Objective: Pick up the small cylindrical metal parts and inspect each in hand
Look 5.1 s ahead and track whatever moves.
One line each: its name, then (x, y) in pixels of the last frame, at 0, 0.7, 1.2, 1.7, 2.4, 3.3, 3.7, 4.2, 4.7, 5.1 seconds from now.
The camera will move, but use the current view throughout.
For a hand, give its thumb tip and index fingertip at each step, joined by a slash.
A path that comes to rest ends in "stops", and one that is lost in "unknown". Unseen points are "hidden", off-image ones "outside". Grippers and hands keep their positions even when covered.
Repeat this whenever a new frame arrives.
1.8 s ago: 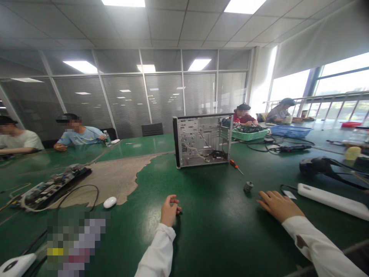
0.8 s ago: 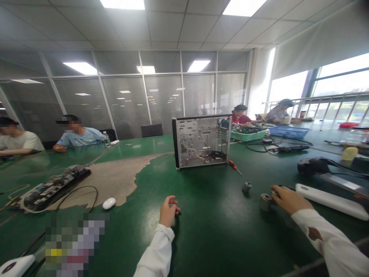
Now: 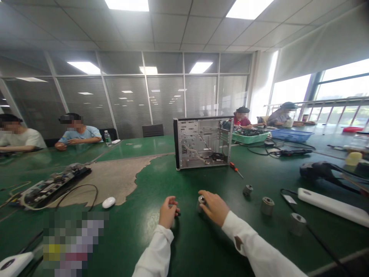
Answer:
grey metal cylinder with reddish end: (202, 203) (182, 201) (182, 202) (177, 197) (177, 196) (181, 193) (175, 190) (180, 192) (183, 196) (186, 198)
left hand: (174, 207)/(175, 198) (184, 209)/(182, 198) (184, 207)/(182, 194) (177, 195)/(172, 190) (174, 192)/(174, 193) (179, 195)/(183, 196) (170, 191)/(179, 193) (183, 198)/(175, 190) (185, 205)/(182, 190) (182, 205)/(186, 191)
right hand: (203, 205)/(199, 195) (192, 206)/(191, 193) (189, 211)/(184, 198) (181, 206)/(180, 192) (181, 203)/(181, 193) (184, 195)/(183, 193) (186, 192)/(183, 193) stops

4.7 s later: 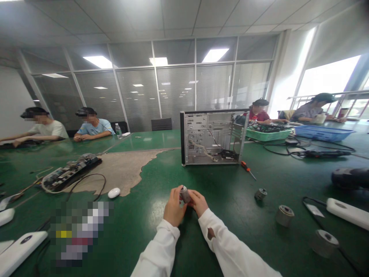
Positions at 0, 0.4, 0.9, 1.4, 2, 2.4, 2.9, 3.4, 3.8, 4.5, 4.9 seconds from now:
grey metal cylinder with reddish end: (184, 195) (188, 197) (190, 194) (189, 195) (187, 192) (182, 191) (179, 191) (177, 192) (180, 193) (182, 197) (182, 200)
left hand: (186, 205)/(184, 188) (183, 204)/(188, 189) (186, 207)/(189, 189) (186, 196)/(185, 192) (185, 197)/(184, 189) (176, 190)/(179, 190) (171, 189)/(180, 190) (170, 189)/(179, 187) (172, 190)/(180, 187) (181, 193)/(183, 191) (179, 193)/(183, 193)
right hand: (188, 191)/(187, 193) (190, 188)/(187, 192) (195, 189)/(192, 192) (189, 198)/(189, 189) (187, 199)/(189, 188) (187, 197)/(187, 188) (194, 189)/(193, 185) (193, 190)/(193, 186) (192, 192)/(191, 187) (186, 205)/(182, 192) (186, 205)/(183, 192)

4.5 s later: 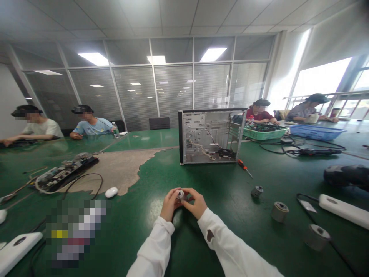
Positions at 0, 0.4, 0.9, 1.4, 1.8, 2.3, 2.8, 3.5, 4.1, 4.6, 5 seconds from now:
grey metal cylinder with reddish end: (180, 195) (181, 198) (180, 197) (181, 198) (180, 198) (179, 197) (178, 198) (179, 198) (179, 199) (185, 209) (248, 231)
left hand: (179, 192)/(181, 190) (177, 192)/(182, 191) (181, 203)/(183, 190) (185, 205)/(182, 187) (185, 206)/(182, 188) (182, 205)/(180, 187) (178, 206)/(178, 188) (176, 206)/(180, 190) (175, 204)/(180, 191) (180, 206)/(181, 190) (179, 203)/(180, 190)
right hand: (184, 203)/(180, 191) (184, 204)/(181, 190) (184, 198)/(182, 194) (184, 194)/(181, 194) (184, 196)/(182, 194) (192, 194)/(191, 194) (202, 202)/(196, 196) (203, 202)/(197, 197) (203, 202)/(196, 197) (189, 212)/(185, 206) (244, 231)/(240, 219)

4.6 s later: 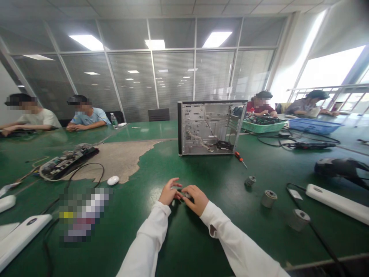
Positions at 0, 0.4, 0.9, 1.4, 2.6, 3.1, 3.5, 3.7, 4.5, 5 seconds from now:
grey metal cylinder with reddish end: (182, 195) (238, 215) (278, 215) (278, 215) (278, 215) (278, 215) (278, 215) (280, 213) (287, 213) (287, 213)
grey metal cylinder: (299, 220) (299, 220) (299, 220) (299, 220) hidden hidden hidden hidden (295, 226) (258, 217)
right hand: (186, 198)/(182, 194) (235, 214)/(232, 205) (241, 222)/(236, 207) (192, 194)/(188, 196) (281, 210)/(279, 206) (284, 210)/(282, 206) (280, 212)/(279, 205) (281, 212)/(281, 198) (288, 225)/(295, 214) (255, 220)/(255, 207)

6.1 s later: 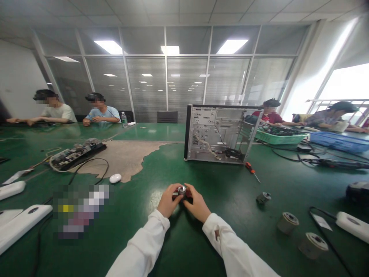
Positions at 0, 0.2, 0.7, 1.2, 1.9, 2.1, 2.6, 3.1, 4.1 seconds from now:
grey metal cylinder: (182, 192) (181, 191) (180, 189) (177, 188) (179, 193) (180, 193) (182, 193) (183, 192) (188, 188)
left hand: (183, 196)/(185, 188) (183, 196)/(183, 187) (177, 188)/(174, 185) (173, 186)/(175, 186) (176, 187)/(178, 189) (177, 188)/(177, 189) (182, 193)/(179, 184) (180, 196)/(184, 188) (183, 197)/(186, 186)
right hand: (186, 202)/(184, 185) (186, 202)/(184, 185) (185, 199)/(185, 185) (184, 199)/(184, 186) (184, 196)/(184, 187) (185, 195)/(184, 186) (189, 190)/(187, 187) (188, 191)/(187, 190) (187, 195)/(192, 182)

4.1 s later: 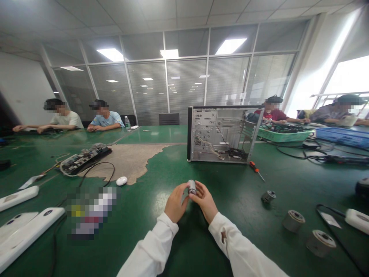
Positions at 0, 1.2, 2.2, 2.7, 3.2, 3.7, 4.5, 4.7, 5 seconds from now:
grey metal cylinder: (192, 188) (188, 193) (190, 198) (182, 193) (174, 190) (181, 192) (186, 196) stops
left hand: (188, 197)/(190, 186) (179, 187)/(181, 183) (192, 203)/(196, 190) (183, 190)/(181, 182) (171, 186)/(174, 186) (186, 193)/(182, 185) (190, 203)/(190, 192) stops
right hand: (191, 195)/(196, 182) (191, 203)/(190, 184) (194, 193)/(191, 195) (195, 188)/(188, 199) (197, 188)/(193, 192) (197, 189)/(197, 188) (191, 197)/(189, 193) (192, 196)/(189, 194) (192, 196)/(190, 196)

